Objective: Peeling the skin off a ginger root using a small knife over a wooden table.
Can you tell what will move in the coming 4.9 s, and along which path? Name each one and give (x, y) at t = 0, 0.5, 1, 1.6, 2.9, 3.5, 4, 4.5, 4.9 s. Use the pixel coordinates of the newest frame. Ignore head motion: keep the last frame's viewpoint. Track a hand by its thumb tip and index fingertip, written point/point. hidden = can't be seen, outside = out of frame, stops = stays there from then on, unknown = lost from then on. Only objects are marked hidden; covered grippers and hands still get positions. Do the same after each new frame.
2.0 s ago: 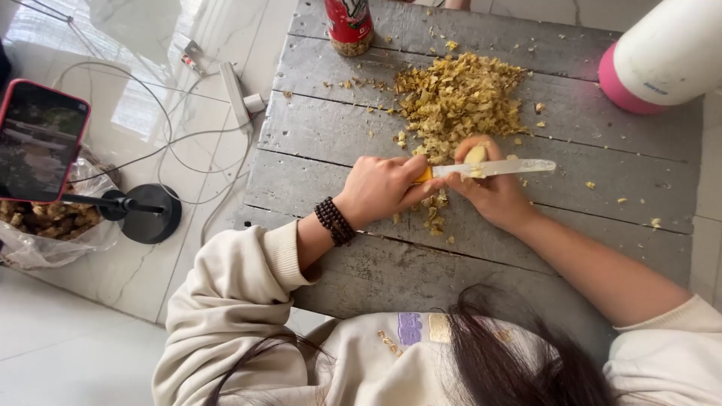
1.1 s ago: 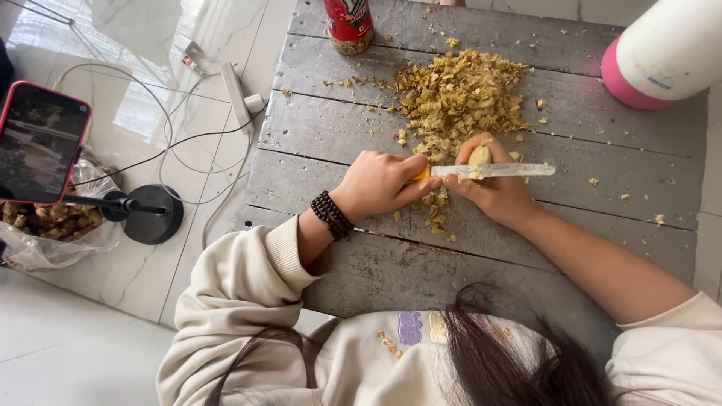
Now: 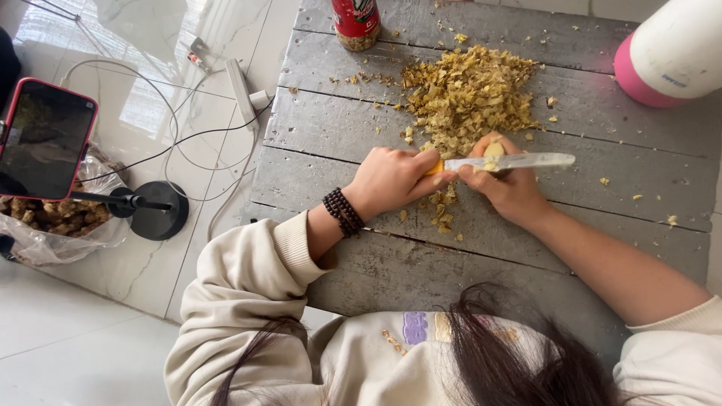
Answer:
partly peeled ginger piece: (493, 153) (487, 159) (489, 158) (493, 169) (490, 156) (489, 157) (486, 158) (492, 168) (484, 149)
right hand: (463, 164)/(476, 163) (453, 173)/(467, 165) (456, 172)/(470, 164) (460, 164)/(472, 172) (458, 165)/(473, 162) (460, 168)/(473, 166) (457, 170)/(468, 160) (464, 163)/(470, 170) (476, 169)/(465, 133)

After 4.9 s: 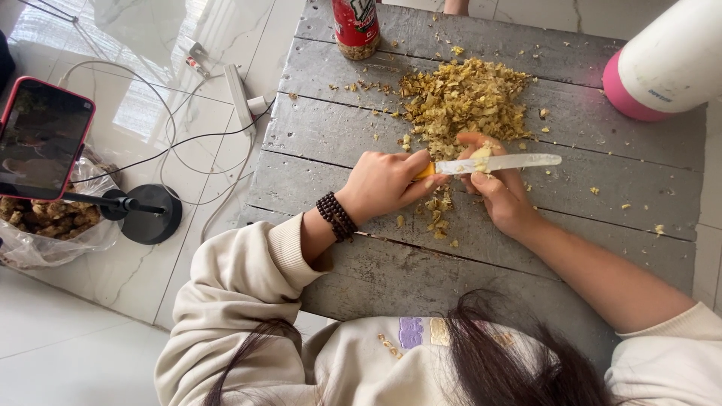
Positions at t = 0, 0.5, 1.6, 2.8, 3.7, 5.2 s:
knife with orange handle: (466, 166) (461, 154) (464, 179) stops
left hand: (443, 179)/(421, 177) (437, 170)/(415, 168) (440, 188)/(417, 179) (445, 194)/(421, 183) (445, 187)/(425, 180) (441, 189)/(434, 176)
right hand: (473, 176)/(462, 141) (453, 176)/(466, 171) (446, 185)/(456, 159) (446, 187)/(460, 177) (455, 173)/(460, 175) (447, 192)/(454, 171)

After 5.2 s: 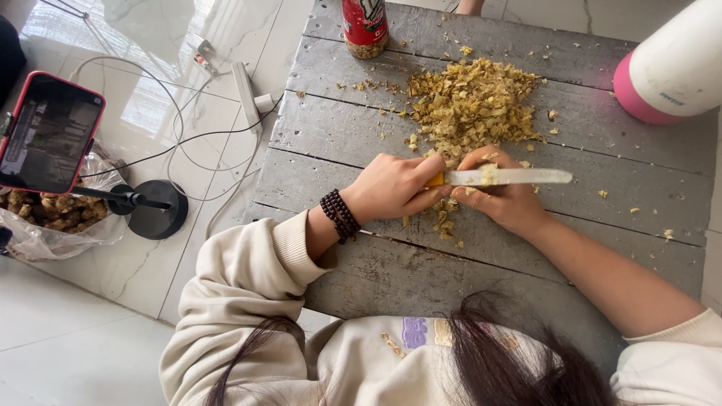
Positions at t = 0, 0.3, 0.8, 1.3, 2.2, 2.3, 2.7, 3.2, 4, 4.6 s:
partly peeled ginger piece: (489, 169) (486, 179) (486, 176) (490, 184) (494, 175) (495, 175) (494, 176) (492, 182) (489, 172) (478, 177)
left hand: (447, 189)/(441, 177) (446, 198)/(431, 186) (445, 198)/(431, 185) (445, 189)/(431, 183) (450, 194)/(436, 188) (450, 193)/(437, 186) (449, 198)/(436, 188) (448, 194)/(438, 191) (450, 196)/(437, 189) (447, 183)/(430, 178)
right hand: (453, 192)/(461, 172) (452, 196)/(469, 181) (450, 191)/(470, 184) (455, 179)/(469, 184) (460, 182)/(478, 186) (461, 182)/(477, 186) (457, 186)/(474, 184) (457, 187)/(471, 192) (459, 187)/(469, 169) (459, 179)/(454, 159)

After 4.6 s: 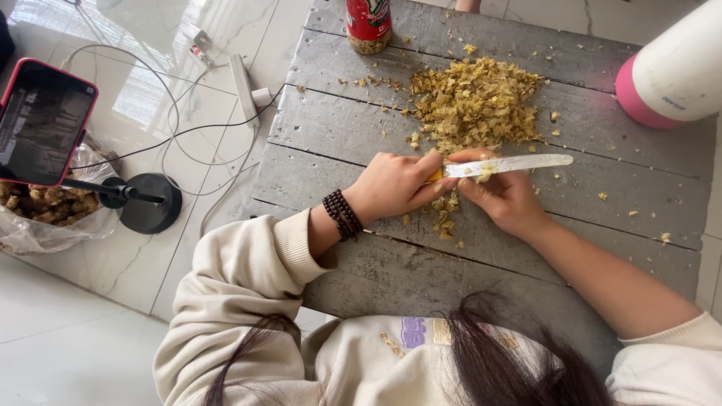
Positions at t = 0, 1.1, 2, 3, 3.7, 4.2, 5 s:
knife with orange handle: (475, 169) (474, 173) (470, 158) (464, 136) (475, 171) (473, 164) (477, 162)
partly peeled ginger piece: (481, 177) (486, 165) (481, 165) (472, 150) (461, 154) stops
left hand: (451, 182)/(432, 178) (448, 186)/(430, 179) (448, 174)/(429, 169) (437, 157)/(427, 156) (445, 183)/(432, 178) (444, 177)/(431, 174) (447, 178)/(441, 164)
right hand: (462, 179)/(457, 158) (462, 185)/(464, 147) (460, 178)/(462, 154) (470, 163)/(457, 170) (458, 174)/(455, 183) (458, 174)/(451, 191) (469, 174)/(456, 200)

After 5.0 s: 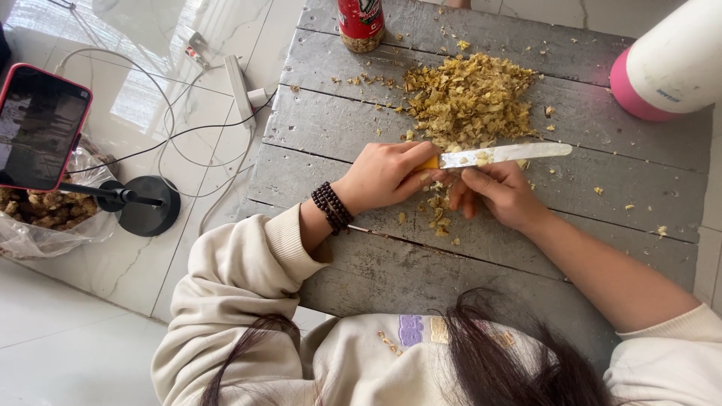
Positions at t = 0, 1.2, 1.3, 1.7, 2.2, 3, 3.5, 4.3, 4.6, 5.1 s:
knife with orange handle: (470, 158) (471, 169) (472, 174) (473, 180) (455, 151) (476, 173) (455, 131) (463, 147) (473, 152) (475, 173)
partly peeled ginger piece: (453, 151) (454, 159) (449, 165) (447, 170) (466, 169) (458, 152) (465, 152) (463, 151) (463, 153) (464, 157)
left hand: (440, 175)/(435, 161) (437, 174)/(434, 189) (439, 177)/(435, 192) (439, 173)/(427, 188) (425, 149)/(408, 159) (441, 183)/(439, 171) (427, 153)/(421, 148) (430, 161)/(431, 153) (431, 163)/(442, 144) (440, 181)/(455, 138)
right hand: (463, 170)/(451, 197) (462, 172)/(449, 188) (454, 181)/(448, 196) (454, 190)/(460, 211) (482, 174)/(460, 190) (465, 168)/(458, 190) (472, 162)/(456, 184) (474, 163)/(459, 152) (478, 164)/(455, 154) (455, 204)/(457, 154)

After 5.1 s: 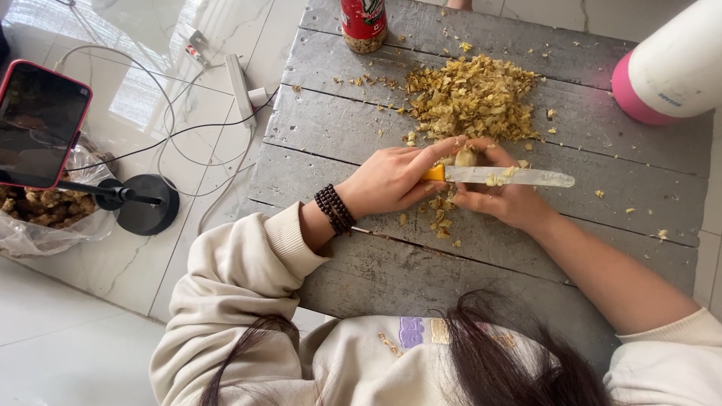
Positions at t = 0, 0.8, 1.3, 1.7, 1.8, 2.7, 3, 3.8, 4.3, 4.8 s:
knife with orange handle: (476, 175) (469, 182) (465, 179) (465, 181) (466, 182) (464, 183) (465, 182) (465, 176) (461, 169) (458, 176)
partly peeled ginger piece: (465, 159) (461, 169) (459, 167) (460, 170) (460, 170) (458, 172) (461, 170) (456, 163) (459, 154) (458, 161)
left hand: (440, 182)/(456, 140) (400, 137)/(413, 102) (87, 159)/(1, 109) (59, 160)/(3, 108) (58, 163)/outside (67, 164)/(4, 111) (195, 135)/(172, 81) (432, 181)/(462, 136) (429, 178)/(450, 133) (448, 188)/(450, 129)
right hand: (455, 206)/(458, 156) (451, 183)/(448, 162) (451, 185)/(448, 167) (453, 187)/(449, 167) (452, 188)/(450, 168) (451, 190)/(447, 170) (454, 187)/(447, 168) (450, 188)/(449, 157) (457, 179)/(456, 155) (462, 181)/(452, 146)

